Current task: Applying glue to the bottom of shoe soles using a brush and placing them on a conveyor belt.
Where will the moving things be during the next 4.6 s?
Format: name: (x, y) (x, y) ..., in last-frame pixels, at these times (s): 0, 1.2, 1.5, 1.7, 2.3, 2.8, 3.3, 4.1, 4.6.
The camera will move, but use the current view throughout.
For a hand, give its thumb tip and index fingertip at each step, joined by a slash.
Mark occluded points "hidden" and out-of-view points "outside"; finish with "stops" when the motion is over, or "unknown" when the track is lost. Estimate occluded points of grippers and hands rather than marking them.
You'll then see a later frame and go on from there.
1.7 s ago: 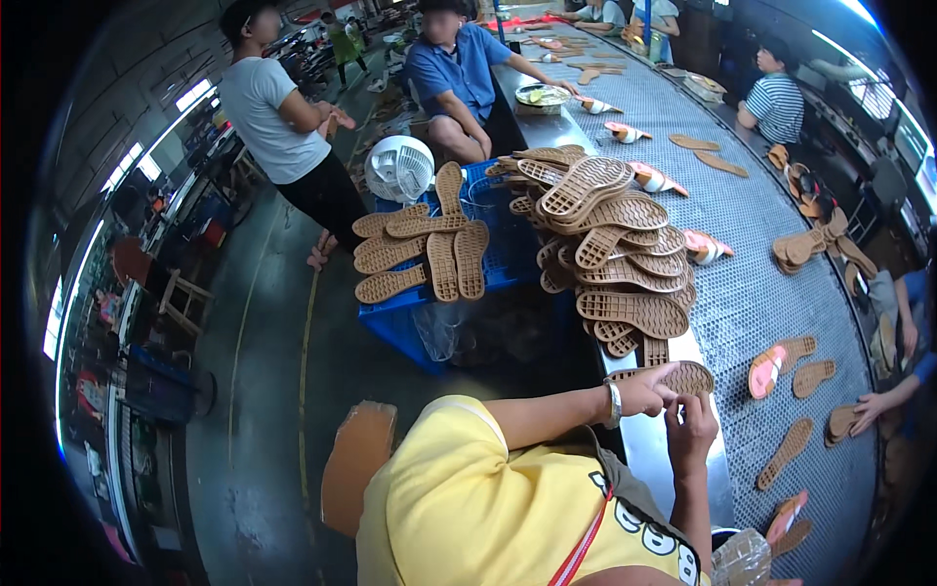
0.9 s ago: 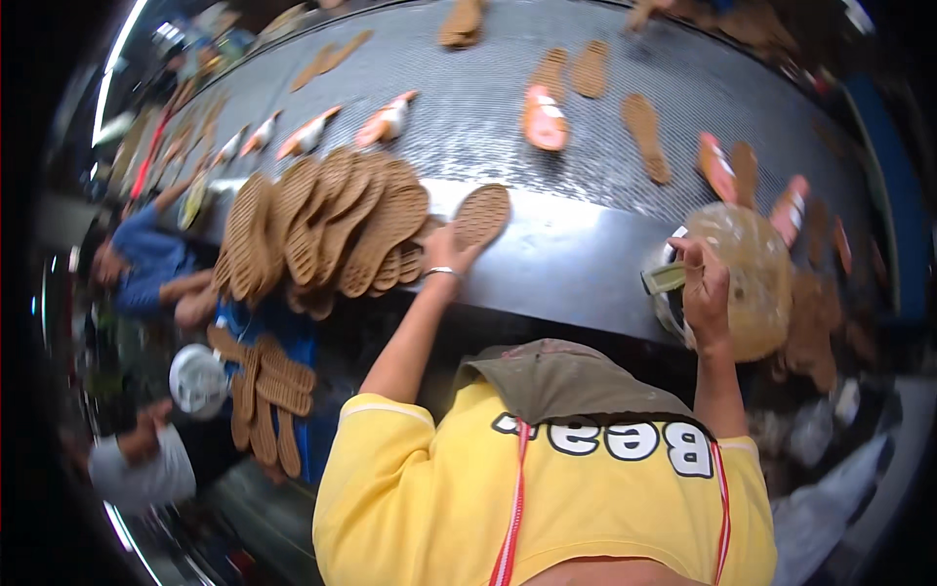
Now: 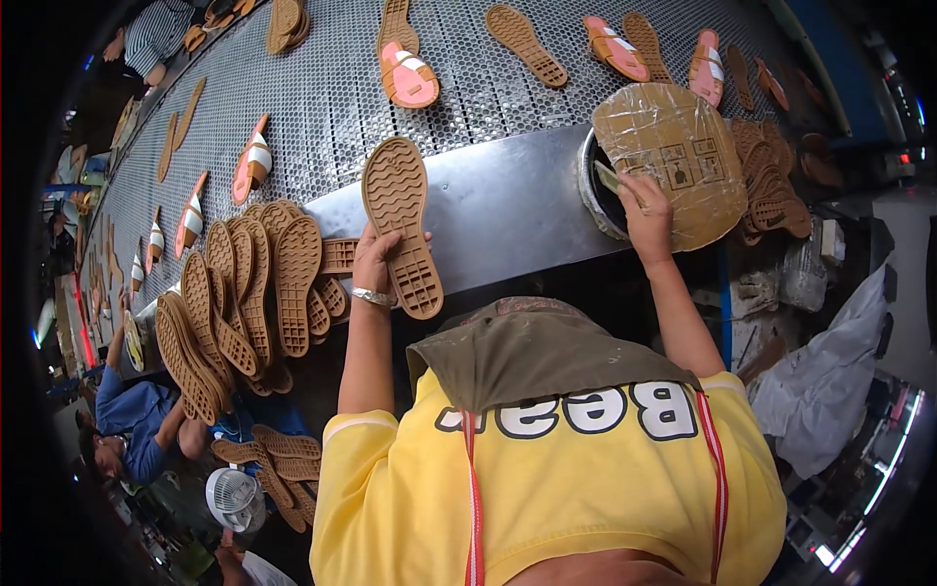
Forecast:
brown rubber shoe sole: (401, 226) (435, 223) (442, 219) (438, 222) (432, 223) (411, 211) (389, 197) (423, 208) (396, 226)
pale green glue brush: (609, 179) (595, 182) (547, 171) (520, 156) (470, 154) (420, 216) (391, 275) (410, 264) (600, 178)
left hand: (395, 232)/(398, 209) (396, 197)/(449, 191) (403, 202)/(451, 191) (396, 212)/(442, 197) (412, 223)/(432, 198) (372, 193)/(414, 190) (356, 172)/(396, 160) (387, 171)/(432, 168) (353, 200)/(407, 188)
right hand: (623, 187)/(622, 175) (626, 182)/(617, 175) (585, 169)/(571, 162) (558, 152)/(545, 144) (501, 149)/(490, 139) (448, 208)/(434, 201) (418, 271)/(406, 263) (453, 259)/(432, 266) (624, 181)/(619, 166)

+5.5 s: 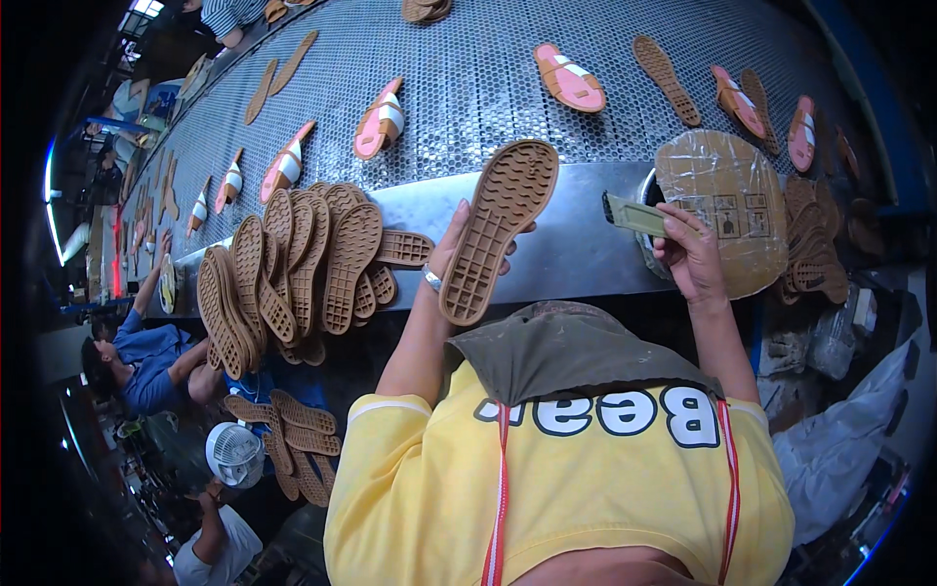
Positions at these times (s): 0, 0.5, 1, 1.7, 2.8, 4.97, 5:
brown rubber shoe sole: (495, 229) (496, 244) (490, 243) (498, 216) (501, 216) (481, 198) (480, 199)
pale green glue brush: (635, 215) (548, 177) (550, 161) (537, 159) (544, 122) (493, 213) (493, 223)
left hand: (459, 197)/(509, 195) (453, 217)/(512, 215) (441, 221)/(501, 211) (453, 197)/(504, 185) (449, 195)/(509, 177) (435, 184)/(474, 171) (434, 182)/(471, 167)
right hand: (669, 220)/(658, 206) (583, 185)/(573, 164) (579, 172)/(571, 154) (553, 157)/(549, 154) (577, 126)/(570, 107) (519, 221)/(511, 213) (515, 231)/(507, 223)

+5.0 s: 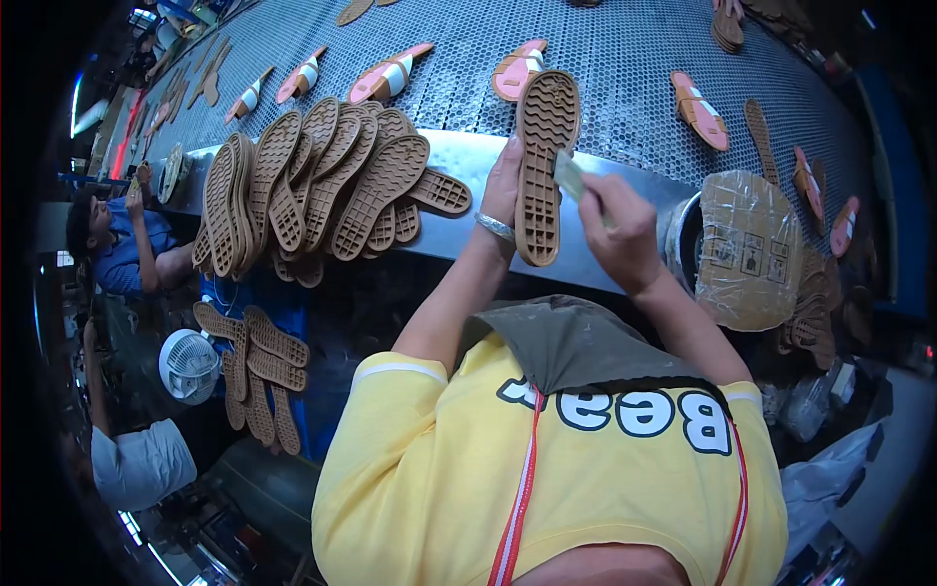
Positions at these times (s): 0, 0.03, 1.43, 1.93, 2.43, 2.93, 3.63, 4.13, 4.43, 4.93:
brown rubber shoe sole: (543, 166) (542, 166) (565, 173) (666, 86) stops
pale green glue brush: (570, 177) (567, 186) (562, 229) (716, 170) (571, 160) (557, 152) (572, 162) stops
left hand: (510, 135)/(548, 137) (511, 133)/(546, 133) (536, 136)/(585, 139) (595, 55)/(594, 64) (433, 245)/(439, 261) (350, 237)/(346, 259) (287, 193)/(283, 185) (192, 390)/(194, 373) (165, 503)/(170, 454) (190, 536)/(186, 483)
right hand: (592, 193)/(587, 182) (585, 201)/(580, 191) (592, 259)/(578, 245) (748, 197)/(744, 173) (586, 151)/(582, 157) (575, 139)/(575, 150) (588, 145)/(585, 154) (588, 144)/(584, 153) (588, 143)/(584, 151) (579, 141)/(575, 150)

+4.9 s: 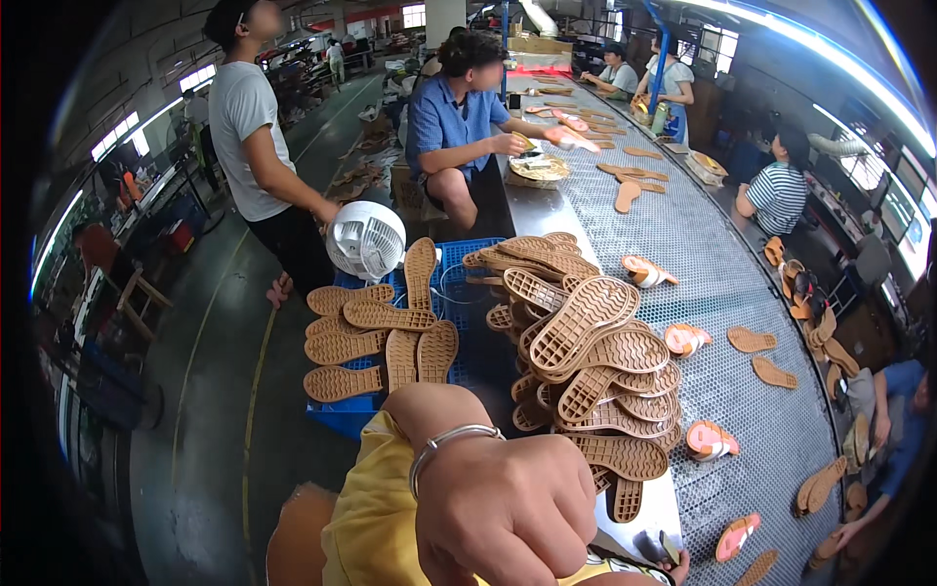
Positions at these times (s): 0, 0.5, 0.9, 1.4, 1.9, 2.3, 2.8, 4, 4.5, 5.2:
pale green glue brush: (669, 549) (669, 546) (670, 546) (666, 559) (734, 523) (753, 474) (765, 432) (785, 450) (734, 547) outside
brown rubber shoe sole: (773, 374) (773, 374) (773, 374) (773, 374) (773, 374) (773, 374) (777, 380) (790, 390) (716, 475) (641, 568)
brown rubber shoe sole: (751, 340) (751, 340) (751, 340) (751, 340) (751, 340) (751, 340) (751, 340) (784, 378) (703, 480) (647, 554)
left hand: outside (656, 375)/(663, 369) (631, 316)/(635, 313) (628, 325)/(632, 323) (597, 327)/(598, 318) (583, 334)/(585, 323) (582, 337)/(585, 326) (590, 334)/(588, 325) (659, 438)/(691, 393) (617, 543)/(651, 530)
right hand: (685, 548)/(677, 549) (678, 536)/(670, 539) (687, 542)/(679, 545) (683, 560)/(674, 564) (762, 505)/(754, 496) (748, 420)/(754, 418) (745, 401)/(752, 400) (814, 406)/(825, 400) (779, 491)/(779, 478) (704, 551)/(705, 539)

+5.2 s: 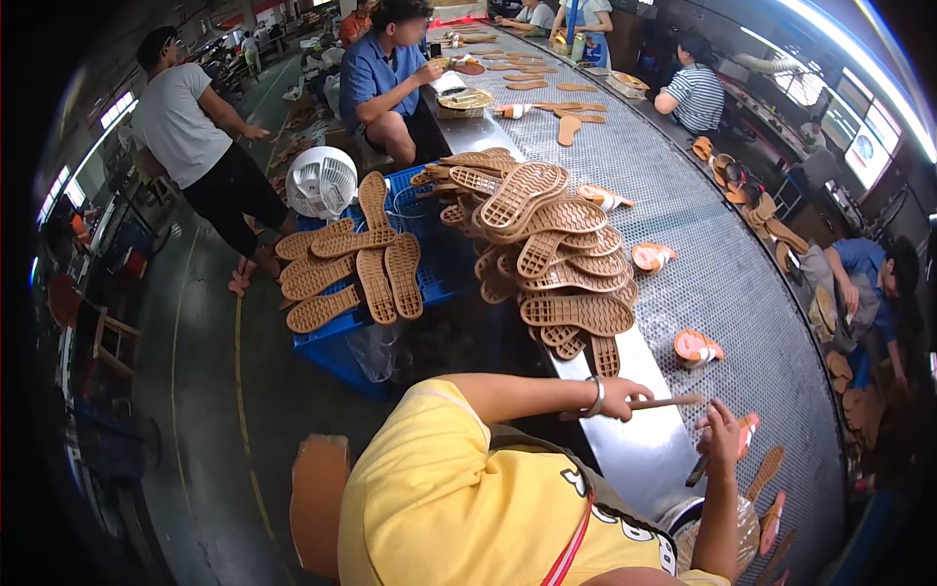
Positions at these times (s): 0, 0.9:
pale green glue brush: (698, 469) (667, 499)
brown rubber shoe sole: (656, 403) (598, 360)
brown rubber shoe sole: (656, 406) (597, 366)
left hand: (621, 417)/(650, 400) (585, 385)/(597, 351)
right hand: (711, 408)/(708, 400) (696, 447)/(680, 450)

